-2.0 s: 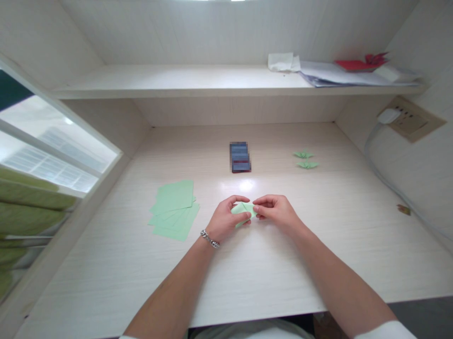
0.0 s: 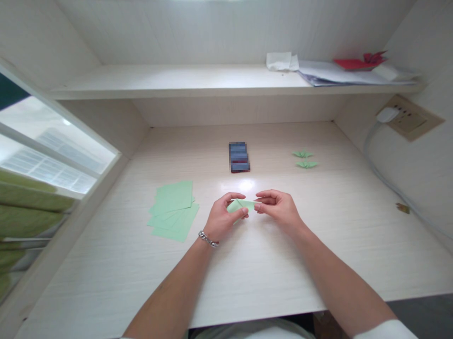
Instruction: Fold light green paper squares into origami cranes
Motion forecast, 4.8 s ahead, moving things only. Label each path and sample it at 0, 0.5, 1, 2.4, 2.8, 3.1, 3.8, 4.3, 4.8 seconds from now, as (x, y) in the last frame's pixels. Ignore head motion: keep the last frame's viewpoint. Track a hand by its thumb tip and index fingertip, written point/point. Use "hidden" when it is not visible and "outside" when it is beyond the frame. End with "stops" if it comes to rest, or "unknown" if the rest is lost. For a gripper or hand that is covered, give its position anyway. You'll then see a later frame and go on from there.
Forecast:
partly folded light green origami paper: (241, 205) (242, 205) (242, 206) (244, 217) (245, 221) (246, 221) (248, 220) (237, 210) (244, 214)
left hand: (248, 209)/(245, 199) (249, 209)/(245, 199) (247, 210)/(243, 199) (251, 212)/(251, 211) (251, 212)/(251, 213) (250, 209)/(250, 212) (249, 209)/(249, 213) (239, 201)/(238, 205) (244, 204)/(244, 208)
right hand: (256, 206)/(257, 197) (257, 207)/(258, 197) (261, 197)/(261, 196) (254, 210)/(253, 210) (253, 211)/(254, 217) (255, 211)/(255, 214) (256, 211)/(256, 216) (265, 202)/(265, 207) (261, 206)/(261, 211)

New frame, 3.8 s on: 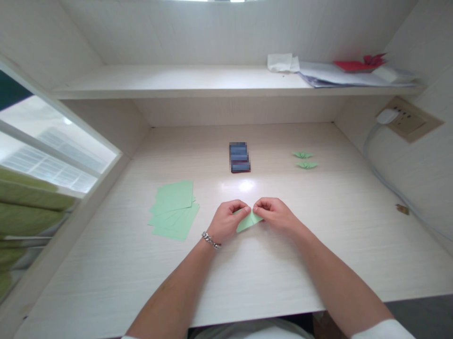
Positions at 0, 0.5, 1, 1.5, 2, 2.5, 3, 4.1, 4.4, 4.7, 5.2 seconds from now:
partly folded light green origami paper: (248, 220) (238, 210) (244, 214) (250, 223) (239, 210) (251, 229) (256, 206) (250, 223) (248, 220) stops
left hand: (250, 209)/(250, 213) (239, 200)/(238, 205) (244, 204)/(244, 208) (252, 213)/(253, 217) (241, 202)/(241, 205) (247, 219)/(249, 222) (251, 213)/(249, 212) (248, 214)/(249, 212) (247, 210)/(247, 206) (249, 211)/(249, 205) (247, 206)/(248, 203)
right hand: (256, 211)/(256, 216) (266, 202)/(266, 207) (261, 206)/(261, 211) (261, 215)/(257, 218) (265, 203)/(263, 205) (261, 215)/(263, 219) (259, 207)/(258, 212) (256, 212)/(251, 212) (254, 215)/(250, 210) stops

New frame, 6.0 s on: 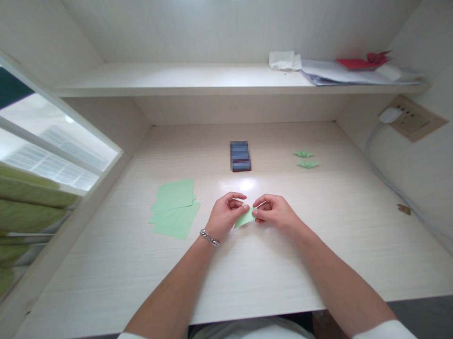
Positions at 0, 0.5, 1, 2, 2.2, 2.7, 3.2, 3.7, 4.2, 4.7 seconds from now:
partly folded light green origami paper: (246, 217) (247, 209) (248, 208) (249, 208) (248, 208) (248, 209) (248, 209) (248, 209) (253, 214) (256, 219)
left hand: (250, 208)/(246, 200) (252, 215)/(250, 202) (252, 213)/(249, 201) (250, 214)/(251, 201) (251, 214)/(252, 200) (251, 215)/(252, 200) (252, 215)/(253, 200) (253, 216)/(253, 200) (255, 220)/(255, 202) (257, 225)/(258, 205)
right hand: (252, 213)/(254, 209) (255, 210)/(258, 207) (258, 204)/(260, 204) (259, 209)/(260, 206) (260, 209)/(261, 205) (257, 209)/(258, 215) (255, 211)/(255, 217) (255, 212)/(257, 218) (254, 209)/(256, 215) (254, 208)/(255, 213)

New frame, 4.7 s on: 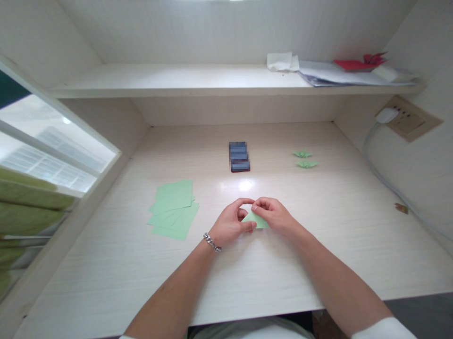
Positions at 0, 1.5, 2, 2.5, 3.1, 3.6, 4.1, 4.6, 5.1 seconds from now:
partly folded light green origami paper: (255, 219) (239, 206) (245, 211) (248, 214) (249, 223) (252, 216) (245, 216) (248, 208) (250, 203)
left hand: (255, 225)/(256, 205) (235, 196)/(233, 201) (244, 202)/(243, 204) (244, 202)/(243, 206) (249, 213)/(250, 216) (246, 208)/(248, 211) (244, 207)/(243, 211) (242, 200)/(241, 203) (245, 203)/(243, 197)
right hand: (253, 209)/(254, 213) (264, 211)/(262, 214) (258, 210)/(258, 214) (263, 214)/(259, 216) (258, 213)/(257, 217) (262, 209)/(262, 212) (264, 214)/(261, 217) (258, 201)/(256, 200) (257, 200)/(251, 197)

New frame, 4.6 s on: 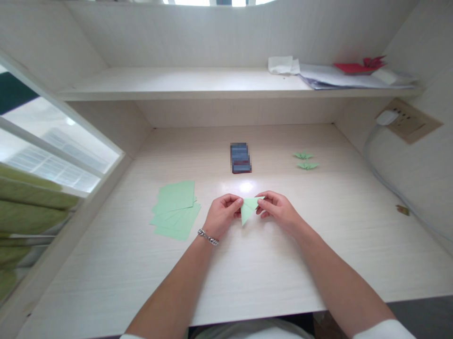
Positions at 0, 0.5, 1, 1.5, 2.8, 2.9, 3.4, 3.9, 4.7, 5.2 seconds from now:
left hand: (244, 201)/(243, 204) (247, 203)/(245, 197) (252, 206)/(249, 205) (251, 205)/(247, 205) (247, 200)/(247, 196) (248, 201)/(246, 197) (248, 205)/(244, 197) (249, 206)/(244, 195) (252, 209)/(250, 198) (253, 209)/(249, 199)
right hand: (259, 201)/(257, 201) (259, 200)/(252, 197) (253, 210)/(250, 201) (251, 212)/(249, 204) (260, 209)/(252, 205) (259, 209)/(251, 206) (261, 209)/(254, 205) (253, 208)/(252, 207) (254, 206)/(252, 205) (257, 201)/(256, 200)

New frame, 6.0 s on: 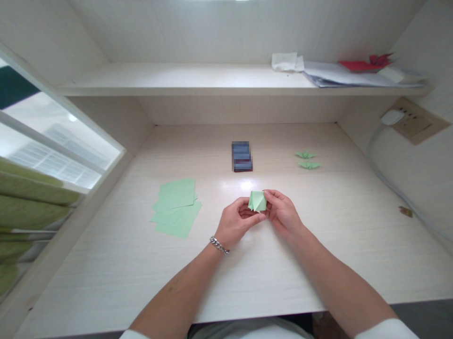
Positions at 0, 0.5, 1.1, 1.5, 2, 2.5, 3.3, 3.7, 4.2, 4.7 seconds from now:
partly folded light green origami paper: (257, 201) (255, 202) (256, 204) (257, 205) (257, 207) (254, 207) (253, 210) (254, 212) stops
left hand: (263, 216)/(258, 202) (253, 207)/(253, 203) (250, 205)/(250, 198) (250, 206)/(250, 199) (253, 209)/(253, 202) (250, 207)/(251, 201) (250, 208)/(251, 199) (251, 208)/(249, 199) (258, 221)/(256, 204) (256, 217)/(254, 205)
right hand: (266, 193)/(264, 194) (259, 201)/(259, 191) (260, 203)/(260, 197) (259, 203)/(261, 200) (259, 203)/(260, 201) (259, 202)/(258, 205) (259, 207)/(258, 208) (259, 206)/(261, 204) stops

